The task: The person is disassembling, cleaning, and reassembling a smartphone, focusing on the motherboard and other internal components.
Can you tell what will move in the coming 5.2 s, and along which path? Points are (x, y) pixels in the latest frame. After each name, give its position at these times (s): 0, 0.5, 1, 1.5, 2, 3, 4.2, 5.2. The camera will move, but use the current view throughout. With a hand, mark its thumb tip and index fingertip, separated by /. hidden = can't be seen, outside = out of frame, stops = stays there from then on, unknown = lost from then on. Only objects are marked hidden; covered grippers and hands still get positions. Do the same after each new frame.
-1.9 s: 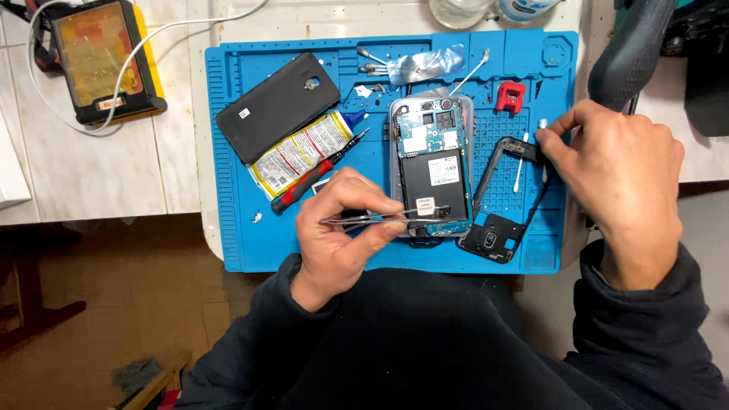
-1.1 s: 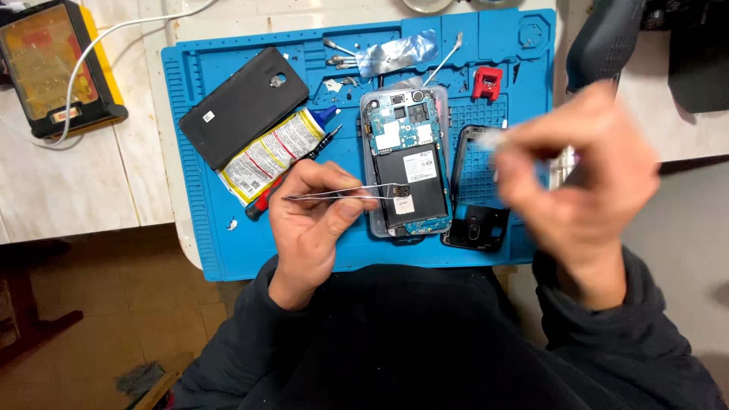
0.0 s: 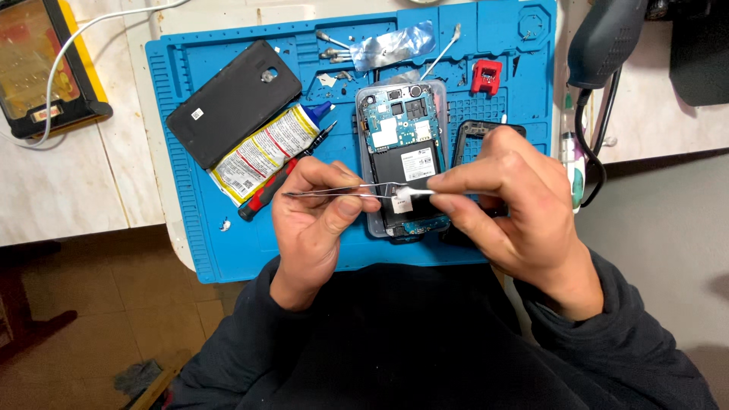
metal tweezers: (339, 192) (342, 193) (343, 194) (342, 194) (344, 196) (344, 196) (361, 199) (355, 197)
white cotton swab: (442, 192) (445, 195) (442, 198) (448, 189) (451, 197) (455, 197) (505, 198) (470, 193)
small phone camera module: (393, 190) (396, 191) (397, 193) (398, 191) (400, 194) (401, 196) (422, 198) (415, 196)
left hand: (357, 199)/(350, 187) (359, 201)/(351, 188) (358, 201)/(351, 188) (361, 201)/(354, 188) (363, 202)/(356, 190) (364, 204)/(356, 190) (380, 203)/(369, 191) (374, 202)/(363, 194)
right hand: (439, 196)/(440, 178) (433, 194)/(444, 186) (431, 191)/(444, 184) (431, 197)/(443, 187) (431, 200)/(445, 192) (437, 205)/(451, 190) (520, 198)/(511, 199) (448, 193)/(471, 184)

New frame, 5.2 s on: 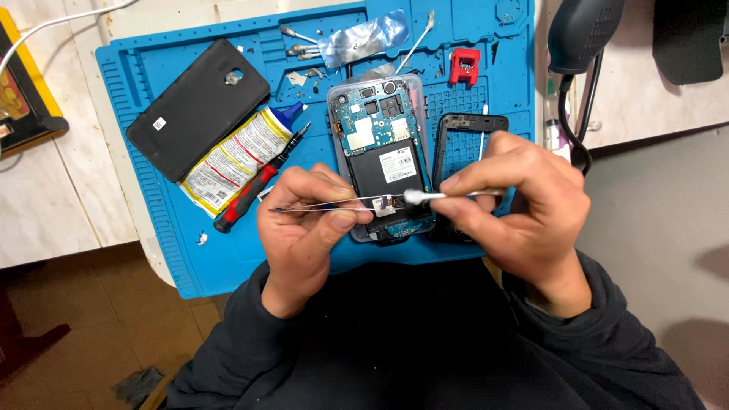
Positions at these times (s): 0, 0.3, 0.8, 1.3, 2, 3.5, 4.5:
white cotton swab: (451, 195) (439, 202) (440, 194) (439, 188) (443, 192) (482, 153) (435, 141)
right hand: (428, 196)/(451, 185) (420, 199)/(442, 189) (418, 201)/(438, 187) (418, 197)/(436, 183) (423, 202)/(439, 186) (461, 150)/(479, 151) (392, 190)/(407, 178)

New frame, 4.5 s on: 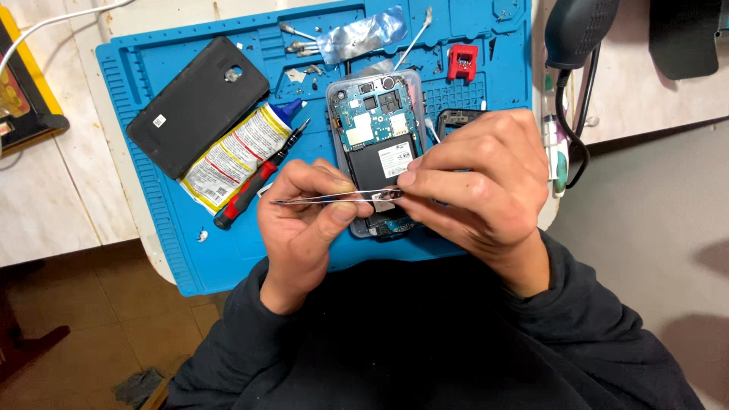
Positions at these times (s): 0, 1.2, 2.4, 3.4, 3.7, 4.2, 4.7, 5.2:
metal tweezers: (330, 198) (296, 243) (336, 217) (327, 216) (315, 214) (313, 224) (307, 220) (305, 221)
small phone camera module: (390, 195) (374, 199) (387, 255) (382, 246) (381, 232) (387, 244) (377, 233) (377, 226)
left hand: (351, 201)/(341, 195) (314, 233)/(293, 230) (369, 244)/(372, 228) (367, 240)/(380, 229) (363, 233)/(368, 219) (380, 249)/(375, 227) (368, 237)/(362, 216) (361, 230)/(353, 203)
right hand: (393, 185)/(408, 173) (365, 199)/(390, 190) (381, 260)/(365, 219) (370, 251)/(379, 218) (368, 251)/(388, 217) (370, 273)/(394, 233) (380, 259)/(390, 220) (378, 239)/(390, 210)

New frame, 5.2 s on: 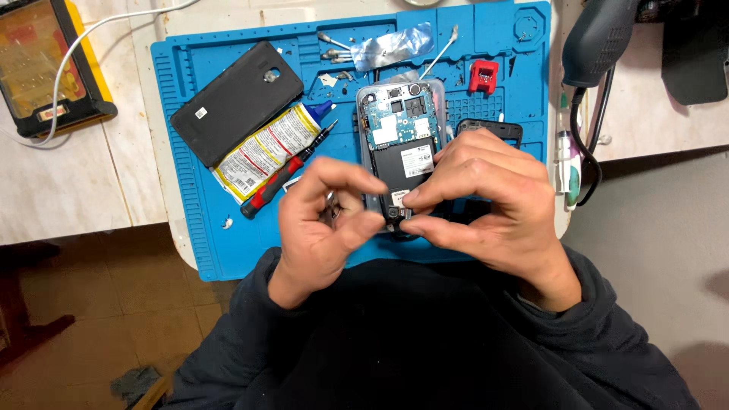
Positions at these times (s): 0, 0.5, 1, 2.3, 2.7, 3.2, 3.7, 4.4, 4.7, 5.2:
metal tweezers: (330, 205) (338, 179) (330, 173) (330, 205) (333, 206) (332, 207) stops
small phone camera module: (398, 213) (399, 207) (403, 207) (414, 198) (412, 203) (416, 206) (419, 207) (418, 210) stops
left hand: (381, 217)/(375, 193) (344, 190)/(349, 175) (311, 179)/(337, 163) (356, 213)/(345, 188) (361, 216)/(349, 194) (358, 218)/(347, 194) (359, 222)/(346, 197) (358, 222)/(345, 198) (360, 224)/(347, 200) (358, 220)/(350, 203)
right hand: (397, 225)/(410, 199) (398, 219)/(413, 194) (401, 221)/(417, 193) (417, 211)/(433, 181) (413, 218)/(430, 185) (413, 219)/(431, 188) (417, 221)/(435, 190) (417, 219)/(436, 189) (419, 224)/(431, 191) (415, 226)/(429, 193)

